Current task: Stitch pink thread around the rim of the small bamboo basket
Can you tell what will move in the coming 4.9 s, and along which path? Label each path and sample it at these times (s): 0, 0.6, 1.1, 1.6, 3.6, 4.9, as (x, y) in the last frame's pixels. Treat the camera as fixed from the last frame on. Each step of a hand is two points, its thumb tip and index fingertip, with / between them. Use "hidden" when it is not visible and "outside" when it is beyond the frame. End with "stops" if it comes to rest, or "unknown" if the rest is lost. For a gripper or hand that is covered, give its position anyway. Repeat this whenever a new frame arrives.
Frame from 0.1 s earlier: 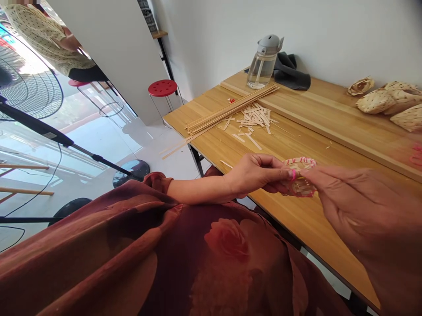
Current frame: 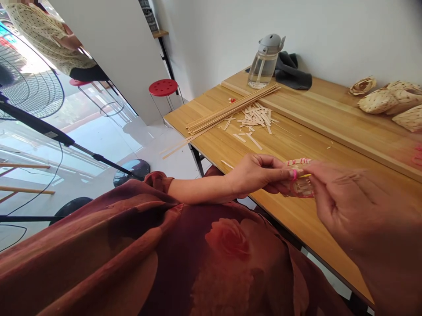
small woven bamboo basket: (299, 177) (293, 162) (290, 163) (290, 163) (295, 158) (291, 153)
yellow needle: (301, 173) hidden hidden hidden hidden (323, 201)
pink thread: (295, 176) (320, 176) (316, 177) (314, 171) (307, 195) (290, 204)
left hand: (310, 172)/(291, 178) (306, 167)/(285, 176) (302, 167)/(284, 177) (297, 167)/(284, 176) (302, 158)/(280, 162) (291, 170)/(284, 170)
right hand: (311, 180)/(308, 160) (271, 188)/(283, 161) (277, 186)/(283, 163) (282, 191)/(273, 175) (319, 224)/(326, 252) (300, 188)/(290, 187)

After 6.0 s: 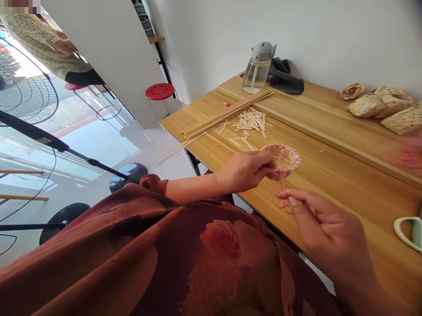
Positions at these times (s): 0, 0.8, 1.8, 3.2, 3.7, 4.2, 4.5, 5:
small woven bamboo basket: (282, 162) (285, 172) (282, 179) (286, 178) (283, 181) (291, 186) (303, 188) (292, 180)
yellow needle: (313, 211) (344, 200) (340, 184) (330, 204) (344, 207) (417, 202) outside (348, 177)
pink thread: (286, 202) (305, 180) (291, 182) (302, 207) (313, 207) (336, 189) (357, 181) (314, 177)
left hand: (274, 171)/(272, 175) (283, 171)/(279, 173) (276, 183)/(277, 190) (284, 173)/(279, 181) (284, 178)/(281, 182) (287, 177)/(305, 179) (307, 179)/(312, 180) (304, 162)/(302, 162)
right hand: (290, 199)/(280, 192) (327, 188)/(312, 197) (327, 174)/(312, 193) (308, 190)/(290, 199) (325, 193)/(304, 205) (382, 182)/(351, 197) outside/(398, 188) (338, 179)/(324, 177)

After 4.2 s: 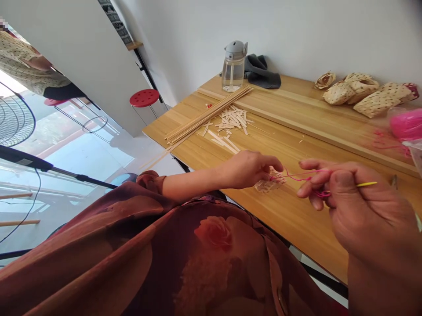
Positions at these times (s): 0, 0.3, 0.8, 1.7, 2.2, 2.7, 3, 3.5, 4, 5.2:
small woven bamboo basket: (270, 180) (278, 181) (269, 174) (271, 173) (271, 170) (274, 169) (272, 168) (272, 171) (270, 171) (266, 171)
yellow needle: (363, 184) (415, 169) (317, 166) (282, 163) (282, 166) (298, 169) (327, 165) (314, 176) (303, 178) (294, 175)
pink thread: (300, 179) (319, 170) (288, 169) (278, 164) (279, 163) (283, 170) (290, 172) (289, 180) (275, 171) (273, 168)
left hand: (265, 172)/(281, 172) (281, 172)/(285, 172) (279, 156)/(276, 156) (284, 159)/(277, 159) (283, 156)/(275, 157) (285, 152)/(272, 154) (287, 149)/(270, 153) (281, 156)/(268, 157) (272, 156)/(263, 155) (261, 164)/(263, 164)
right hand: (335, 169)/(313, 186) (381, 147)/(349, 173) (307, 169)/(298, 168) (274, 167)/(277, 166) (289, 157)/(291, 162) (310, 157)/(308, 168) (329, 156)/(321, 170) (315, 173)/(311, 183) (282, 173)/(294, 191) (276, 170)/(283, 186)

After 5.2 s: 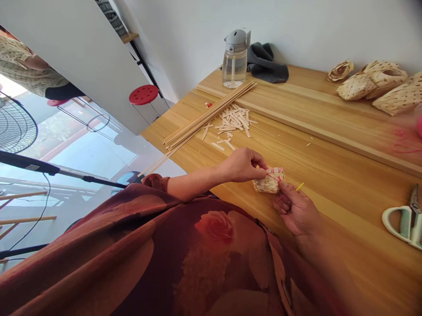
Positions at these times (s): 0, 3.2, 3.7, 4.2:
small woven bamboo basket: (269, 180) (281, 178) stops
yellow needle: (299, 187) (317, 180) stops
pink thread: (276, 177) (302, 179) stops
left hand: (264, 173)/(266, 172) (284, 159)/(276, 160) (279, 154)/(274, 156) (286, 160)/(281, 162)
right hand: (280, 181)/(288, 196) (394, 214)/(413, 214) unknown

